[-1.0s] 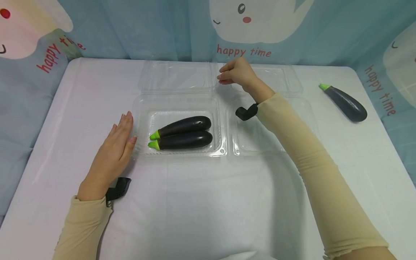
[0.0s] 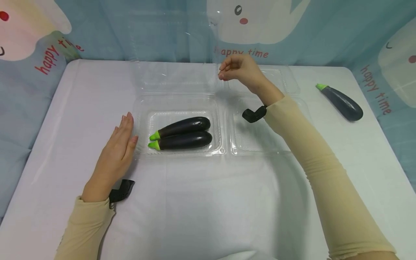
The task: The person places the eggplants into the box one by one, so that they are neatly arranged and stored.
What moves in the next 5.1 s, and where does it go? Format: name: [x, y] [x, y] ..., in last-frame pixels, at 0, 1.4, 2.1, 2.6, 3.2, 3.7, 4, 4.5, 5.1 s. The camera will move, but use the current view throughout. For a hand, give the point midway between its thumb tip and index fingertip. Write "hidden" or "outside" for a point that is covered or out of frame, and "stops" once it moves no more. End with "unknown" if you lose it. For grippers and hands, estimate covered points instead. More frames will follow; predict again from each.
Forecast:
clear plastic clamshell box: [180, 118] [175, 121] [175, 124] stops
left hand: [129, 126] [112, 133] [123, 154] [124, 160] [124, 161] [122, 160] stops
right hand: [216, 72] [219, 101] [216, 106] [227, 113] [222, 154] [222, 166] [219, 161] [215, 158] [213, 160]

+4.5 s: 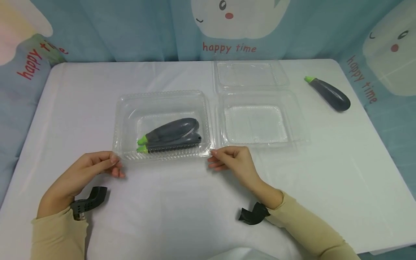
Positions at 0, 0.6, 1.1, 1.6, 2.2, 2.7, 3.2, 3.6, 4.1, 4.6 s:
left hand: [111, 165] [111, 164] [110, 162] [109, 159] [115, 173] [176, 185] [227, 177] [234, 167] [237, 159] [237, 156]
right hand: [207, 155] [206, 157] [205, 156] [205, 158] [241, 148] [289, 124] [307, 118] [301, 123] [308, 124] [340, 102]

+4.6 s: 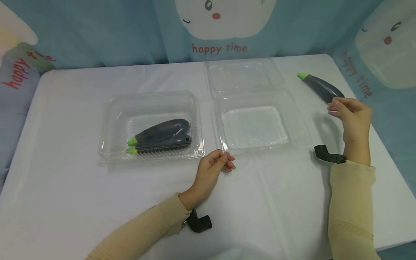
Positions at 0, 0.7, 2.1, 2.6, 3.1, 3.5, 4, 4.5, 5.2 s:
dark purple eggplant with green stem: [323, 89] [323, 89] [327, 89] [322, 92] [323, 92] [322, 92] [322, 89] [326, 82] [316, 79]
right hand: [332, 98] [347, 95] [339, 96] [335, 98] [333, 98] [332, 99] [333, 96] [337, 92] [332, 86]

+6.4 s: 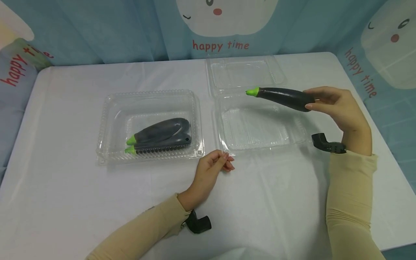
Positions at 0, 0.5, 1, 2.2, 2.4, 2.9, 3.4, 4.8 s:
dark purple eggplant with green stem: [285, 97] [288, 101] [272, 110] [263, 123] [263, 123] [261, 125] [260, 132] [260, 132]
right hand: [304, 99] [309, 103] [293, 109] [277, 120] [276, 121] [275, 122] [277, 120] [304, 91]

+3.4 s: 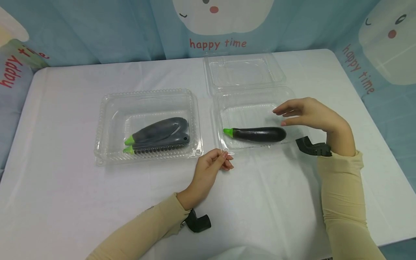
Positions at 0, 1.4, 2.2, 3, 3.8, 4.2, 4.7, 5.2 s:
right hand: [275, 118] [302, 88] [290, 72] [278, 67] [276, 67] [274, 67] [277, 65] [282, 60]

